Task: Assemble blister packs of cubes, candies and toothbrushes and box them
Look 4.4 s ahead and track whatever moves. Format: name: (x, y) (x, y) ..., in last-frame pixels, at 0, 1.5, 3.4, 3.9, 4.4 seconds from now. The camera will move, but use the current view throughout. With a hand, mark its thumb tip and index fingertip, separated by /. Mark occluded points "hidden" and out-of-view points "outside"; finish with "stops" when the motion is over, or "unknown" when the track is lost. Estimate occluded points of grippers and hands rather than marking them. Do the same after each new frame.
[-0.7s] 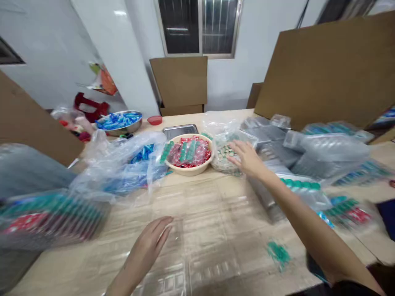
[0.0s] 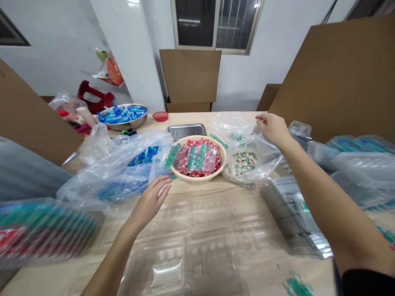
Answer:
clear plastic bag of green cubes: (235, 130) (233, 81) outside (170, 289) (159, 252)
left hand: (168, 185)/(172, 182) (139, 220)/(145, 211) unknown
right hand: (256, 124)/(253, 120) (274, 75)/(276, 81) outside outside (376, 190)/(386, 178)

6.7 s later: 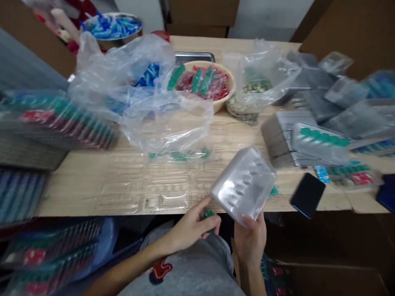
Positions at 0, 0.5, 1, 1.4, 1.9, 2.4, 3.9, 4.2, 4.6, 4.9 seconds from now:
stack of clear blister trays: (244, 186) (203, 202) (187, 186) (187, 181) stops
handful of green cubes: (210, 218) (165, 211) (157, 184) (140, 185) (177, 187) (181, 188) (185, 186) (184, 193) (189, 190) (184, 193)
green cube: hidden hidden hidden hidden hidden (169, 185) hidden (164, 177) stops
left hand: (225, 213)/(223, 204) (177, 215)/(180, 212) (168, 186)/(167, 191) (143, 172)/(156, 179) (177, 193)/(182, 179) (162, 186)/(171, 176) (170, 186)/(173, 178) (176, 194)/(182, 183) (167, 186)/(171, 183) (171, 191)/(168, 192)
right hand: (243, 210)/(250, 190) (229, 205)/(231, 191) (203, 193)/(210, 190) (212, 184)/(213, 182) (184, 175)/(172, 176) (178, 186)/(174, 182) (185, 190)/(181, 177) (176, 199)/(177, 179) (181, 195)/(180, 183) (171, 199)/(172, 191)

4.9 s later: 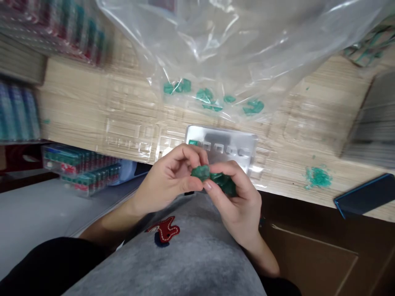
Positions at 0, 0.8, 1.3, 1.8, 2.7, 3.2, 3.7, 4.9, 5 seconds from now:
handful of green cubes: (225, 183) (245, 175) (243, 172) (238, 179) (259, 181) (257, 178) (248, 182) (249, 196) (248, 193)
green cube: (200, 173) (206, 148) stops
green cube: hidden hidden hidden (230, 172) (223, 152) (222, 151) hidden (224, 150) (224, 150)
green cube: hidden hidden hidden hidden hidden hidden (241, 178) (229, 191) (230, 188)
left hand: (209, 183)/(199, 173) (210, 152)/(211, 142) (208, 151)/(211, 140) (220, 175)/(232, 162) (222, 158)/(232, 151) (222, 159)/(228, 149) (235, 183)/(249, 173) (225, 194)/(228, 188) (228, 194)/(231, 186)
right hand: (201, 183)/(205, 174) (232, 171)/(231, 163) (234, 171)/(238, 152) (225, 180)/(228, 158) (251, 173)/(252, 160) (247, 177)/(253, 158) (238, 188)/(258, 148) (231, 196)/(238, 191) (231, 194)/(240, 187)

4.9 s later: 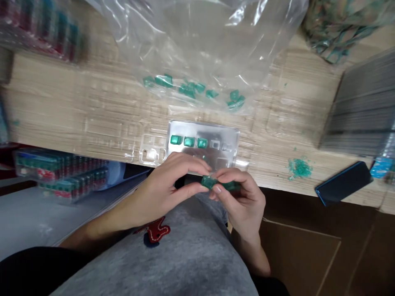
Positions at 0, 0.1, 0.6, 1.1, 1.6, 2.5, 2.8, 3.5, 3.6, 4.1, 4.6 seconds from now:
handful of green cubes: (228, 186) (228, 183) (244, 158) (235, 168) (230, 174) hidden hidden hidden hidden hidden hidden
green cube: (209, 182) (210, 179) (213, 158) (216, 159) (219, 172) (216, 143) stops
green cube: hidden hidden hidden hidden hidden (255, 144) (246, 151) (238, 153) (235, 146) (232, 145) (231, 144)
left hand: (205, 185)/(208, 179) (208, 185)/(210, 177) (210, 157)/(213, 153) (216, 166)/(216, 163) (219, 171)/(211, 170) (215, 148)/(216, 143) (222, 154)/(230, 146) (207, 177)/(207, 173) (204, 173)/(203, 172) (197, 172)/(202, 175) (190, 170)/(200, 173)
right hand: (212, 188)/(217, 180) (212, 186)/(219, 177) (234, 152)/(228, 146) (222, 166)/(218, 155) (217, 178)/(213, 165) (250, 150)/(256, 128) (249, 157)/(252, 144) (238, 158)/(244, 143) (234, 152)/(233, 142) (232, 149)/(232, 142) (230, 151)/(234, 137)

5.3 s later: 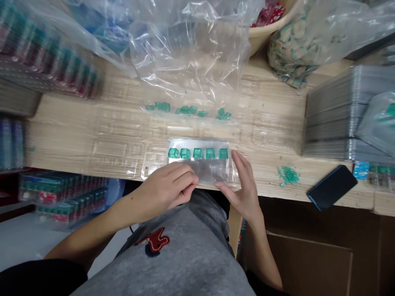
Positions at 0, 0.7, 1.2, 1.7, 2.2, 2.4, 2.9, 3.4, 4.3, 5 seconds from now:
clear plastic bag of green cubes: (191, 59) (191, 59) outside hidden (114, 17) outside (119, 52) (164, 15) (179, 42) (206, 83)
clear blister tray: (199, 160) (283, 143) (280, 141) stops
green cube: (173, 153) (265, 124) stops
green cube: (185, 153) (274, 131) stops
green cube: (197, 154) (285, 137) (282, 136) stops
green cube: (210, 154) (296, 144) (289, 143) stops
green cube: (223, 154) (307, 152) (296, 149) stops
handful of green cubes: hidden hidden hidden hidden hidden (238, 112) (214, 132) (202, 94) hidden (158, 68)
left hand: (194, 179)/(195, 186) (140, 72)/(150, 65) outside unknown
right hand: (215, 186)/(235, 153) (295, 170)/(302, 170) (284, 162)/(289, 154) (274, 92)/(258, 54) (283, 87)/(250, 58) (308, 80)/(271, 47) (278, 80)/(251, 63) (278, 78)/(255, 69) (280, 76)/(261, 66) (249, 93)/(254, 86)

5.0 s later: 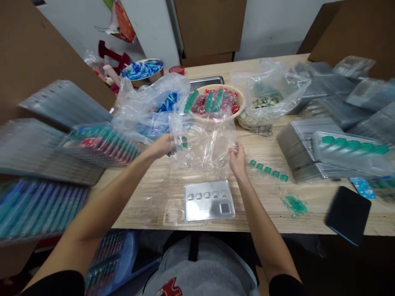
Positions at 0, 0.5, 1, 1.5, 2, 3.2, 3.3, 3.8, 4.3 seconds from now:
clear plastic bag of green cubes: (202, 146) (202, 137) stops
handful of green cubes: (176, 146) (169, 147) (202, 179) (203, 185) (203, 184) (219, 193) (227, 192) (231, 195) (231, 193)
green cube: hidden hidden hidden hidden (194, 184) (176, 190) (176, 194) (186, 196) (188, 198)
left hand: (187, 144)/(184, 144) (180, 137)/(176, 139) (206, 179)/(210, 172) (192, 178)/(199, 164) (191, 192)/(195, 175) (173, 186)/(175, 189) (173, 193)/(174, 189) (182, 200)/(192, 191) (190, 200)/(194, 193)
right hand: (229, 147)/(232, 142) (220, 150)/(221, 145) (202, 162)/(190, 165) (200, 177)/(197, 173) (201, 179)/(202, 177) (207, 190)/(208, 190) (217, 187)/(218, 187) (221, 191)/(222, 189) (225, 192)/(224, 183)

